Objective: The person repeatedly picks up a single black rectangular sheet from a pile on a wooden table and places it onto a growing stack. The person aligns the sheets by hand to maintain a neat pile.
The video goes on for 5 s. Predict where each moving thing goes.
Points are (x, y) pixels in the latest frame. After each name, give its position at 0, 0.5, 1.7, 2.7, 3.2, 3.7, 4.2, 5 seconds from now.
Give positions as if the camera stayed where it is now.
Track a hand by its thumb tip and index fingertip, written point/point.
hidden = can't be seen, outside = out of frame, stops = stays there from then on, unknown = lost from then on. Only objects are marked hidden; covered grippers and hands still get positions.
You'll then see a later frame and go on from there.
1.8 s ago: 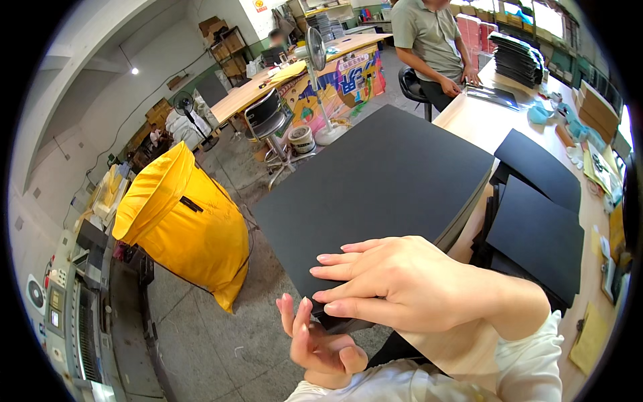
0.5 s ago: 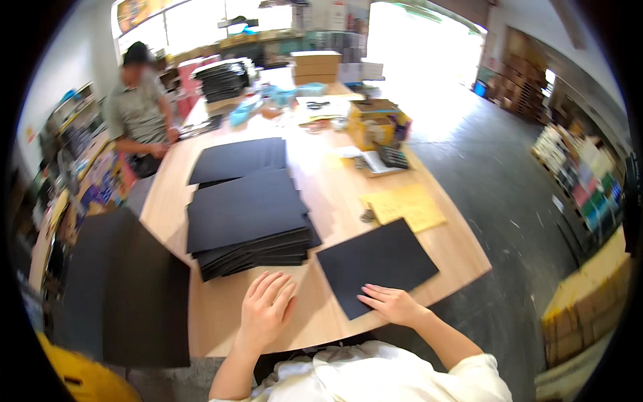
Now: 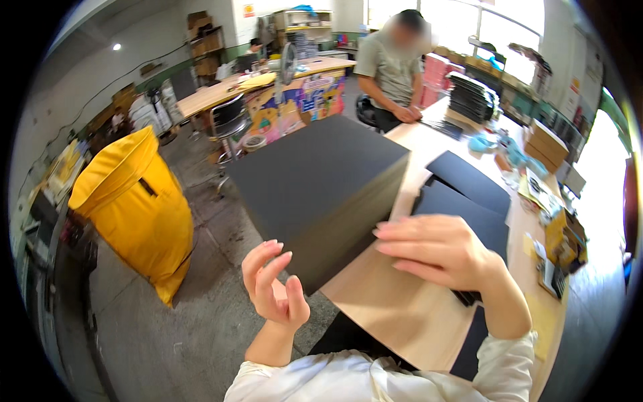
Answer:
black rectangular sheet: (313, 171) (313, 171) (309, 160) (520, 195) (525, 344) (505, 317) stops
left hand: (292, 279)/(285, 255) (272, 266)/(271, 238) (283, 270)/(267, 232) (371, 299)/(373, 276) (454, 368)/(465, 356) (389, 321)/(389, 304) (264, 270)/(259, 247) (280, 267)/(266, 224)
right hand: (401, 263)/(388, 245) (295, 242)/(284, 224) (294, 230)/(284, 220) (585, 221)/(586, 216) (494, 372)/(497, 360) (453, 288)/(450, 275) (300, 242)/(285, 223) (297, 226)/(287, 218)

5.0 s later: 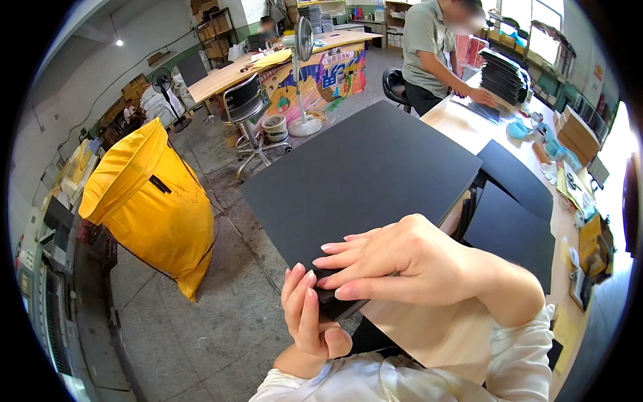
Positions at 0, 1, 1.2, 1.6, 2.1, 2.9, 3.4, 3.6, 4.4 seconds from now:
black rectangular sheet: (357, 186) (358, 184) (358, 184) (359, 185) (362, 184) (443, 194) (594, 341) (579, 359) (551, 359)
left hand: (326, 334)/(305, 284) (330, 338)/(316, 300) (329, 337)/(316, 301) (327, 345)/(308, 305) (329, 345)/(314, 298) (328, 367)/(296, 295) (491, 388)/(508, 375) (485, 395)/(500, 384) (358, 388)/(354, 370)
right hand: (353, 297)/(336, 281) (350, 295)/(335, 281) (350, 294)/(335, 282) (349, 293)/(336, 283) (350, 294)/(336, 284) (430, 250)/(411, 220) unknown

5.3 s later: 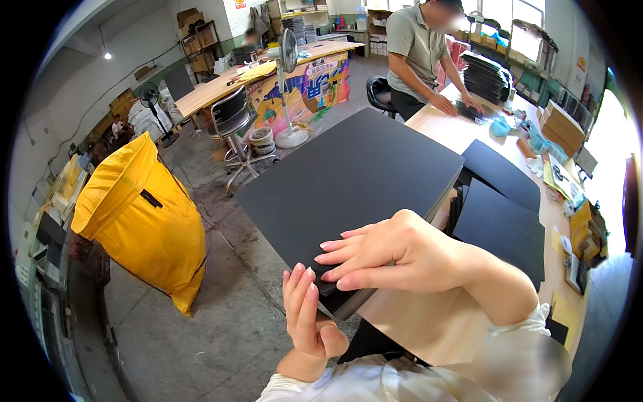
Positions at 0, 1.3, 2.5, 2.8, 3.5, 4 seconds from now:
left hand: (321, 329)/(306, 282) (324, 334)/(305, 293) (329, 335)/(317, 300) (328, 334)/(316, 301) (331, 332)/(310, 304) (332, 334)/(311, 304)

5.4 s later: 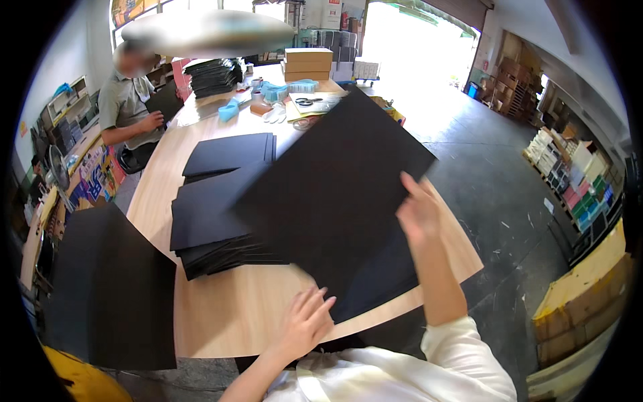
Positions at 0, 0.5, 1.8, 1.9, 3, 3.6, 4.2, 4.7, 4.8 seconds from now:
black rectangular sheet: (337, 196) (390, 247) (379, 269) (379, 269) (237, 207) (229, 205) (219, 213) (203, 211) (203, 211)
left hand: (326, 325)/(328, 302) (348, 293)/(328, 267) (324, 291)/(312, 273) (321, 296)/(314, 279) (192, 240)/(176, 228) (190, 227)/(167, 214) (215, 217)/(195, 200) (131, 391)/(115, 383) (113, 383)/(97, 373)
right hand: (409, 174)/(410, 168) (391, 290)/(384, 278) (429, 271)/(438, 250) (433, 275)/(448, 251) (291, 199)/(297, 174) (270, 190)/(279, 164) (245, 213)/(239, 192) (183, 229)/(166, 209) (139, 274)/(118, 263)

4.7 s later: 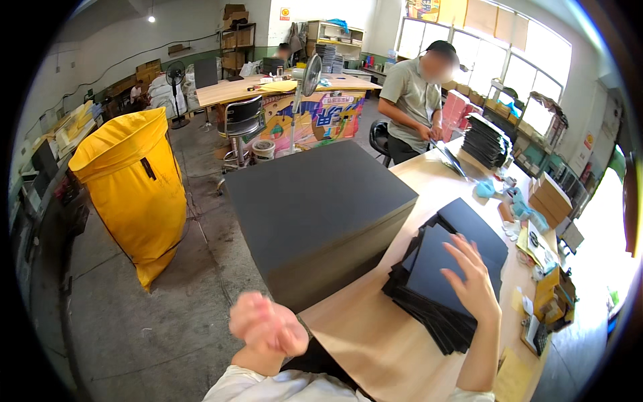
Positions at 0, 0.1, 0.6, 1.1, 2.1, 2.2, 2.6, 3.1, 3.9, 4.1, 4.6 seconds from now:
left hand: (283, 336)/(279, 320) (261, 305)/(255, 280) (271, 305)/(262, 270) (271, 303)/(260, 260) (271, 305)/(250, 264) (271, 306)/(251, 264) (270, 305)/(256, 263) (270, 307)/(255, 265) (266, 307)/(254, 272) stops
right hand: (444, 275)/(447, 249) (400, 275)/(395, 250) (284, 274)/(272, 252) (282, 257)/(274, 250) (279, 258)/(273, 252) unknown

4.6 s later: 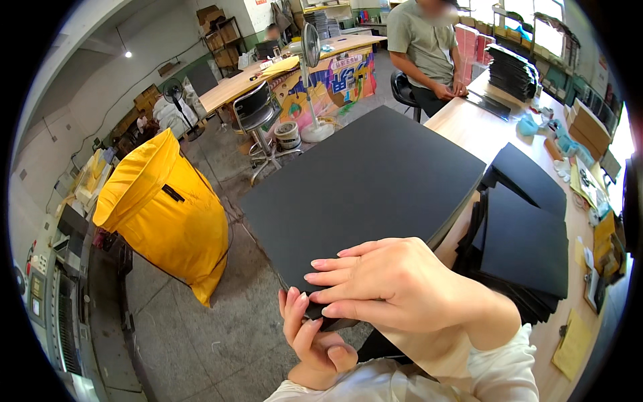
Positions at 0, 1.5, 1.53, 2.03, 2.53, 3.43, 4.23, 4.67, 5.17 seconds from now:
black rectangular sheet: (362, 194) (542, 377) (542, 376) (555, 366) stops
left hand: (330, 351)/(311, 317) (496, 362)/(507, 360) (493, 363)/(505, 360) (374, 365)/(367, 360) (344, 337)/(310, 319) (352, 337)/(297, 300) (352, 337)/(299, 311) unknown
right hand: (337, 309)/(330, 296) (510, 398)/(521, 387) (508, 398)/(521, 387) (480, 359)/(481, 349) (340, 320)/(323, 292) (336, 300)/(325, 291) stops

